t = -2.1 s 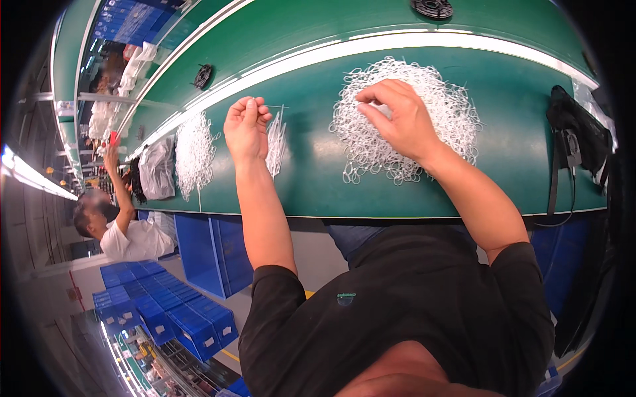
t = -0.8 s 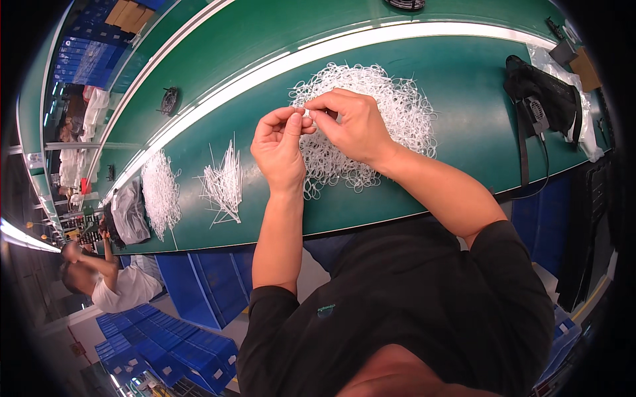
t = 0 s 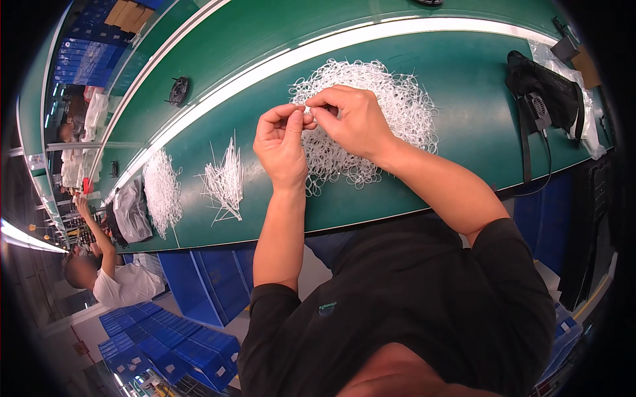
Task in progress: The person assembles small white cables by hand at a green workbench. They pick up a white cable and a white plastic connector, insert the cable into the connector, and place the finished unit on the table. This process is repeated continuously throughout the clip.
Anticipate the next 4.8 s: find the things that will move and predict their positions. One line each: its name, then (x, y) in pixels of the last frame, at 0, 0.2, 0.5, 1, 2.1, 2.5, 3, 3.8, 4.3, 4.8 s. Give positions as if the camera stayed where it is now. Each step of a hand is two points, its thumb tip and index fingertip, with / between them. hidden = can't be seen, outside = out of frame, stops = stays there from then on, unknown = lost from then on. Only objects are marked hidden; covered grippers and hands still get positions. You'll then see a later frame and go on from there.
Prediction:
white cable tie: hidden hidden hidden hidden hidden hidden (195, 160) (296, 119) stops
left hand: (296, 111)/(293, 106) (298, 112)/(295, 107) (303, 112)/(301, 106) (292, 112)/(289, 109) (210, 161)/(208, 163) (211, 163)/(209, 165) (184, 149)/(186, 152) (286, 116)/(282, 112) (294, 121)/(291, 116) (294, 121)/(291, 116)
right hand: (318, 108)/(313, 106) (319, 108)/(314, 106) (318, 106)/(312, 100) (321, 105)/(320, 98) (319, 110)/(318, 105) (318, 112)/(317, 107) (315, 114)/(313, 107) (309, 122)/(309, 113) stops

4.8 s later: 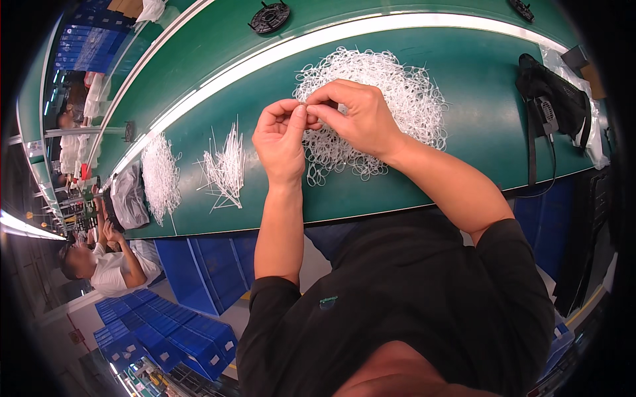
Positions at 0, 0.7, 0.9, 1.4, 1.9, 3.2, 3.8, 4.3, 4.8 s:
white cable tie: hidden hidden hidden (203, 123) (305, 101) (314, 96) hidden hidden hidden
left hand: (301, 108)/(298, 102) (221, 122)/(217, 125) (211, 141)/(208, 144) (196, 114)/(195, 115) (292, 93)/(288, 90) (311, 102)/(310, 97) (240, 114)/(237, 115) (212, 154)/(209, 156) (184, 128)/(187, 127)
right hand: (316, 108)/(315, 104) (330, 94)/(330, 90) (327, 97)/(329, 93) (319, 104)/(319, 94) (320, 107)/(322, 98) (321, 99)/(321, 90) (331, 93)/(332, 88) (329, 98)/(330, 94) (319, 105)/(318, 90)

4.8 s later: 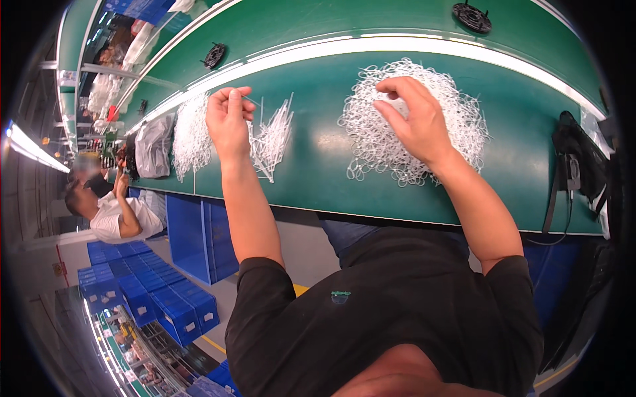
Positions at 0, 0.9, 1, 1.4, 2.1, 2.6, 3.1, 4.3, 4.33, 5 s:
white cable tie: (249, 100) (373, 96) (370, 95) (367, 98) hidden hidden hidden hidden hidden hidden
left hand: (237, 92)/(240, 92) (368, 99)/(366, 95) (365, 98)/(363, 94) (359, 95)/(357, 91) (353, 93)/(350, 90) (244, 122)/(241, 125) (249, 123)/(244, 125) (349, 91)/(348, 86) (351, 90)/(349, 86) (359, 97)/(357, 92)
right hand: (379, 105)/(381, 91) (384, 96)/(388, 82) (383, 99)/(383, 91) (381, 102)/(377, 97) (389, 95)/(390, 90) (386, 96)/(388, 94) (385, 97)/(387, 96) (375, 113)/(377, 108) (376, 112)/(377, 107) (379, 103)/(377, 99)

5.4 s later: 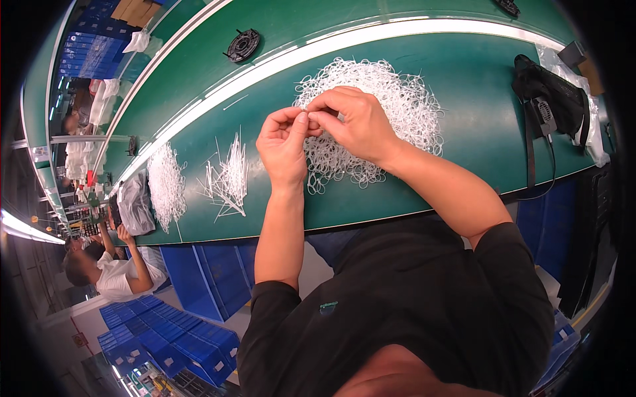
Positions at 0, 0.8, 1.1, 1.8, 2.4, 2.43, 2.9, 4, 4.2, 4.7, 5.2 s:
white cable tie: (235, 102) (236, 102) (234, 100) (294, 100) (315, 101) (315, 101) (310, 102) hidden hidden hidden hidden
left hand: (303, 114)/(301, 110) (224, 108)/(220, 108) (228, 108)/(224, 108) (288, 104)/(287, 98) (308, 100)/(304, 98) (309, 101)/(305, 98) (305, 103)/(302, 98) (226, 132)/(222, 132) (213, 152)/(210, 150) (215, 149)/(212, 148) (212, 143)/(209, 142)
right hand: (318, 113)/(316, 110) (323, 105)/(324, 99) (321, 108)/(320, 97) (319, 103)/(321, 102) (324, 97)/(327, 89) (324, 96)/(327, 88) (319, 104)/(321, 102) (324, 106)/(325, 101) (322, 108)/(325, 104) (323, 111)/(325, 107) (321, 113)/(322, 107)

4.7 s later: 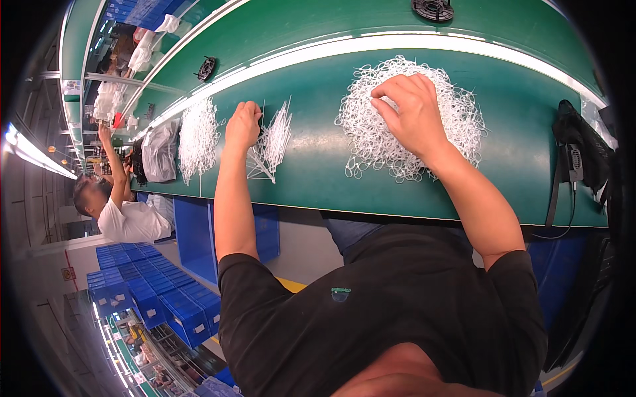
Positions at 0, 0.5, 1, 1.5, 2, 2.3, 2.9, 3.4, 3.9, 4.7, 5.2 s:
left hand: (257, 113)/(255, 112) (257, 106)/(254, 105) (341, 85)/(342, 79) (366, 97)/(367, 90) (354, 93)/(351, 88) (362, 96)/(359, 90) (295, 93)/(290, 92) (249, 125)/(244, 126) (242, 119)/(239, 122) (346, 98)/(347, 94) (347, 100)/(348, 96)
right hand: (379, 101)/(381, 98) (377, 102)/(379, 97) (371, 105)/(369, 89) (382, 92)/(382, 82) (378, 98)/(375, 95) (379, 98)/(375, 91) (385, 93)/(386, 89) (382, 97)/(382, 94) (381, 98)/(381, 94) (373, 104)/(371, 92) (371, 106)/(367, 105)

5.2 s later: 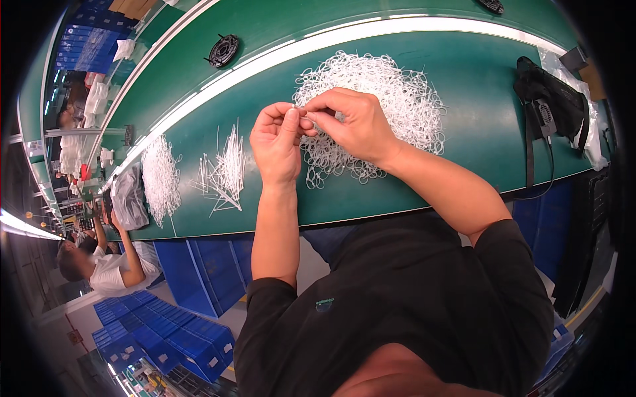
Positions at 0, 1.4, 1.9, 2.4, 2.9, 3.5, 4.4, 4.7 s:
left hand: (292, 111)/(292, 107) (201, 159)/(198, 159) (206, 114)/(207, 113) (303, 105)/(301, 99) (295, 102)/(295, 99) (314, 104)/(314, 100) (203, 148)/(199, 150) (200, 124)/(204, 124)
right hand: (317, 112)/(312, 113) (307, 117)/(306, 114) (299, 127)/(298, 108) (321, 102)/(319, 80) (322, 105)/(316, 103) (326, 104)/(322, 98) (325, 102)/(324, 96) (314, 115)/(312, 99)

